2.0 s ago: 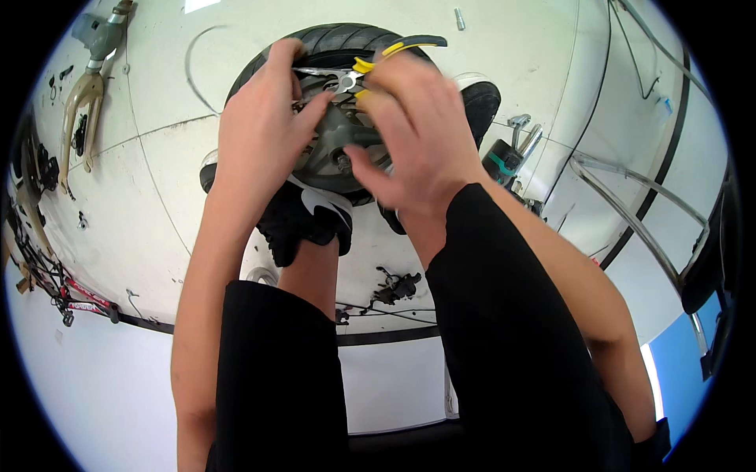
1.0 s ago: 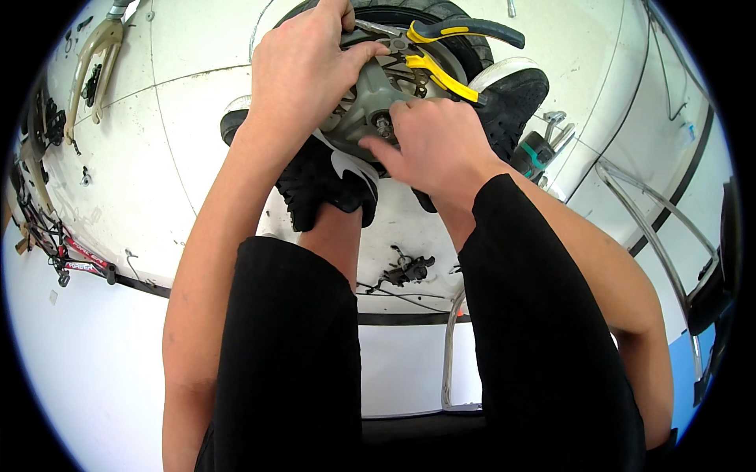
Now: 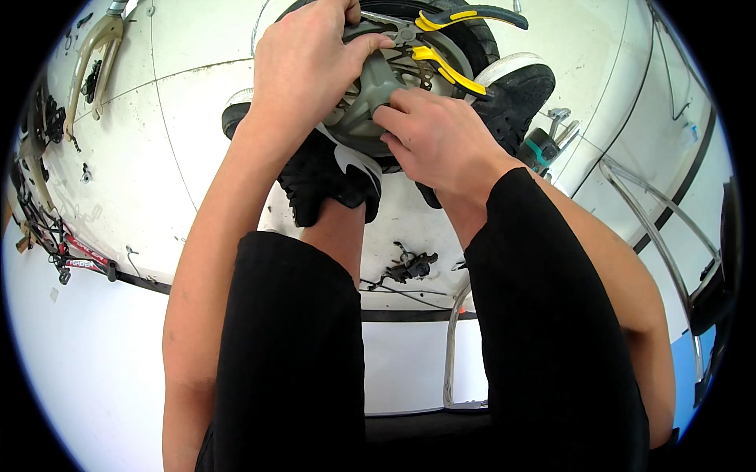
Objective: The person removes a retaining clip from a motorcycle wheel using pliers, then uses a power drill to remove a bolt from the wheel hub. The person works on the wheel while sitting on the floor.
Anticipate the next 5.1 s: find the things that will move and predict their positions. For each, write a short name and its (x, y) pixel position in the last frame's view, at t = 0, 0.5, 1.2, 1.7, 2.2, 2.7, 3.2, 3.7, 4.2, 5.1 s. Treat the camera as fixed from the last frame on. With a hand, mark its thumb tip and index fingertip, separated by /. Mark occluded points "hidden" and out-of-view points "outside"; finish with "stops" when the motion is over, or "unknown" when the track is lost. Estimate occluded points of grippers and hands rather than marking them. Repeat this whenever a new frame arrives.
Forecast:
yellow-handled needle-nose pliers: (422, 38) (423, 38) (421, 36) (458, 36) (447, 63) (464, 60) (461, 60) (594, 62) (578, 99) (578, 99)
thin curved metal wire: (257, 21) (259, 24) outside outside outside (418, 4) (417, 2) outside (301, 3) hidden
teal cordless drill: (539, 150) (539, 150) (539, 150) (539, 150) (539, 150) (539, 150) (539, 150) (539, 150) (539, 150) (572, 215)
left hand: (393, 43)/(348, 25) (391, 43)/(349, 26) (381, 41)/(340, 26) (337, 11)/(317, 16) outside (362, 41)/(379, 30) (344, 29)/(359, 20) outside (272, 39)/(264, 45) (315, 39)/(299, 37)
right hand: (397, 139)/(392, 124) (388, 138)/(398, 123) (435, 106)/(426, 66) (478, 72)/(486, 40) (474, 136)/(425, 82) (479, 127)/(443, 93) (494, 130)/(443, 89) (584, 82)/(593, 83) (574, 126)/(592, 130) (537, 220)/(541, 211)

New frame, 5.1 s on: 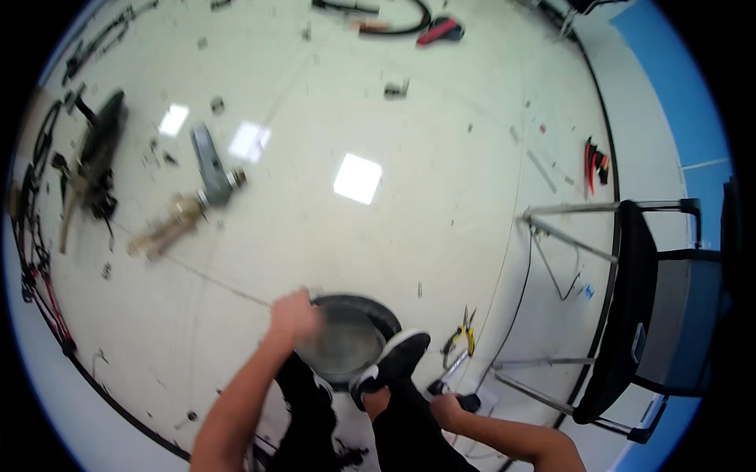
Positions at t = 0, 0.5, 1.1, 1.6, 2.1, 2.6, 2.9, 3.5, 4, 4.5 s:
thin curved metal wire: hidden hidden hidden hidden hidden hidden hidden (356, 354) (338, 342) (323, 326)
teal cordless drill: (455, 401) (615, 364) outside (513, 448) (539, 414) (513, 410) (518, 415) (526, 403) (500, 405) (478, 424)
left hand: (311, 307)/(302, 302) (254, 300)/(261, 247) (402, 374)/(417, 344) (322, 337)/(362, 314) (412, 347)/(425, 319) (410, 365)/(421, 323) (399, 370)/(411, 324) (402, 385)/(427, 349) (390, 379)/(406, 351) (379, 360)/(391, 335)
right hand: (442, 413)/(445, 408) (585, 346)/(578, 343) outside/(539, 458) (479, 408)/(457, 361) (518, 368)/(490, 336) (496, 360)/(462, 330) (496, 369)/(455, 335) (485, 372)/(444, 340) (461, 373)/(426, 346) (444, 377)/(412, 364)

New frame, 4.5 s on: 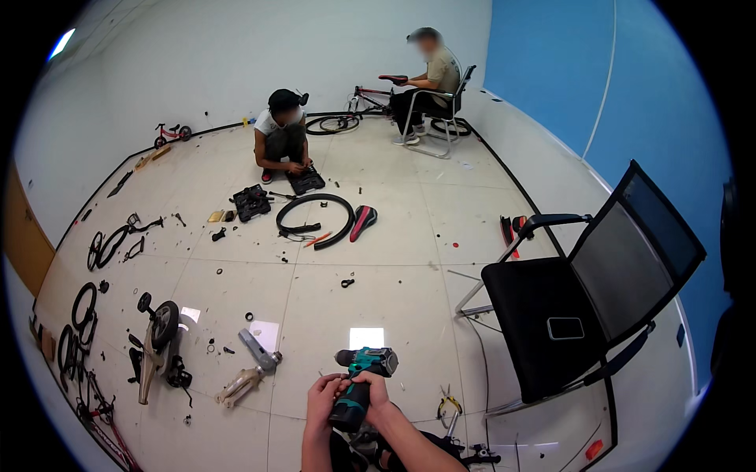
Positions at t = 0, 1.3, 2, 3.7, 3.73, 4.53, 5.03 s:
thin curved metal wire: (321, 374) (286, 360) stops
teal cordless drill: (360, 382) (347, 391) stops
left hand: (338, 380)/(342, 376) (284, 378)/(283, 367) stops
right hand: (356, 379)/(347, 379) (348, 406)/(327, 396) stops

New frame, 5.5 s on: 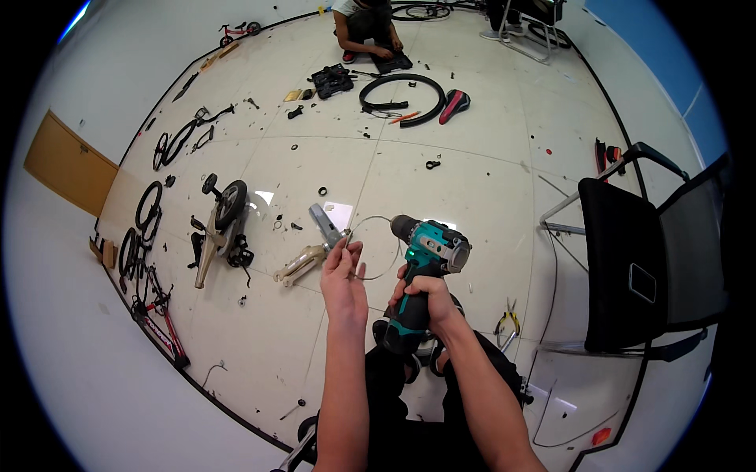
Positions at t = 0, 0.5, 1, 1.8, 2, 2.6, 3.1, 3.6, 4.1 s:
thin curved metal wire: (359, 224) (375, 211) (388, 200) (406, 203) (405, 204) (407, 207) (404, 243) (399, 240) (397, 241)
teal cordless drill: (421, 274) (439, 278) (460, 280) (474, 281) (473, 282) (469, 280) (454, 275) stops
left hand: (344, 251)/(345, 239) (358, 253)/(357, 241) (373, 251)/(370, 238) (396, 252)/(389, 238) (395, 252)/(392, 238) (399, 252)/(393, 239) (401, 255)/(402, 246) (394, 252)/(397, 243) (393, 253)/(395, 243)
right hand: (413, 290)/(402, 277) (428, 291)/(417, 278) (456, 291)/(438, 280) (474, 284)/(456, 271) (473, 284)/(455, 272) (468, 285)/(450, 273) (454, 290)/(431, 278) (449, 289)/(428, 276) (446, 290)/(426, 279)

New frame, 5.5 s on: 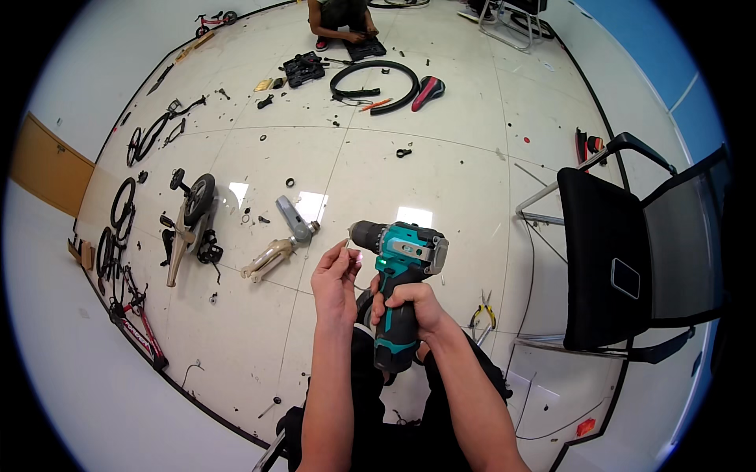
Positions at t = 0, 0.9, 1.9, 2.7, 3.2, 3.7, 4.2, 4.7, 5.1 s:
thin curved metal wire: (348, 242) (363, 228) (345, 215) (355, 250) (353, 242) (339, 238) (367, 232) (380, 222) (391, 213)
teal cordless drill: (402, 281) (412, 275) (412, 277) (410, 277) (416, 272) (410, 275) (402, 275) (411, 254) (429, 254)
left hand: (344, 252)/(346, 241) (351, 252)/(352, 240) (326, 254)/(325, 246) (354, 255)/(357, 247) (361, 256)/(367, 245) (337, 256)/(326, 242) (345, 254)/(348, 248) (318, 270)/(317, 257) (368, 250)/(364, 233)
right hand: (395, 302)/(375, 290) (404, 285)/(387, 273) (406, 281)/(387, 274) (405, 296)/(381, 279) (413, 286)/(394, 273) (406, 281)/(382, 260) (388, 287)/(379, 262) (391, 267)/(388, 250) (414, 260)/(405, 246)

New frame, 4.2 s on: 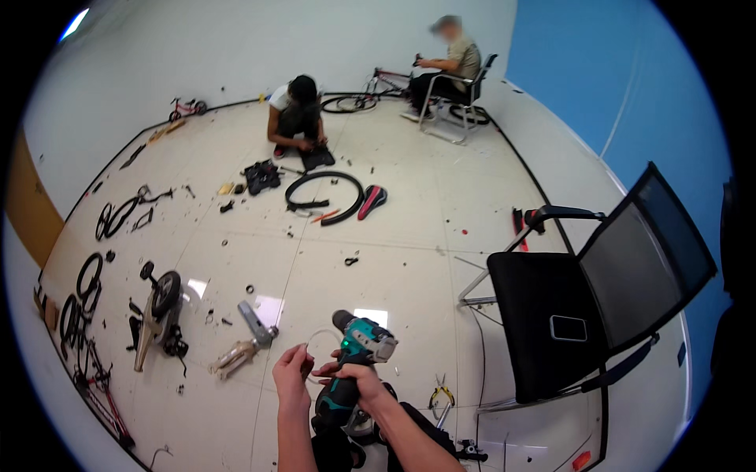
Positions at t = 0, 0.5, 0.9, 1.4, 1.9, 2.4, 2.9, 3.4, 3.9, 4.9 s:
thin curved metal wire: (321, 333) (332, 324) (340, 317) (351, 307) (342, 303) (322, 294) (325, 298) (342, 308) (344, 318) hidden
teal cordless drill: (353, 365) (358, 348) (374, 347) (382, 346) (381, 350) (380, 346) (379, 346) (379, 347) (380, 353) (380, 336)
left hand: (305, 351)/(306, 346) (283, 365)/(281, 354) (324, 347)/(320, 334) (344, 335)/(349, 332) (327, 338)/(333, 336) (302, 335)/(309, 332) (312, 336)/(318, 335) (328, 343)/(333, 342) (333, 345)/(337, 342) (365, 345)/(352, 338)
right hand: (341, 374)/(333, 356) (342, 358)/(339, 346) (361, 352)/(353, 342) (372, 353)/(360, 342) (377, 356)/(364, 344) (380, 357)/(360, 343) (375, 353)/(361, 342) (372, 354)/(362, 346) (379, 354)/(365, 347) (363, 350)/(356, 350)

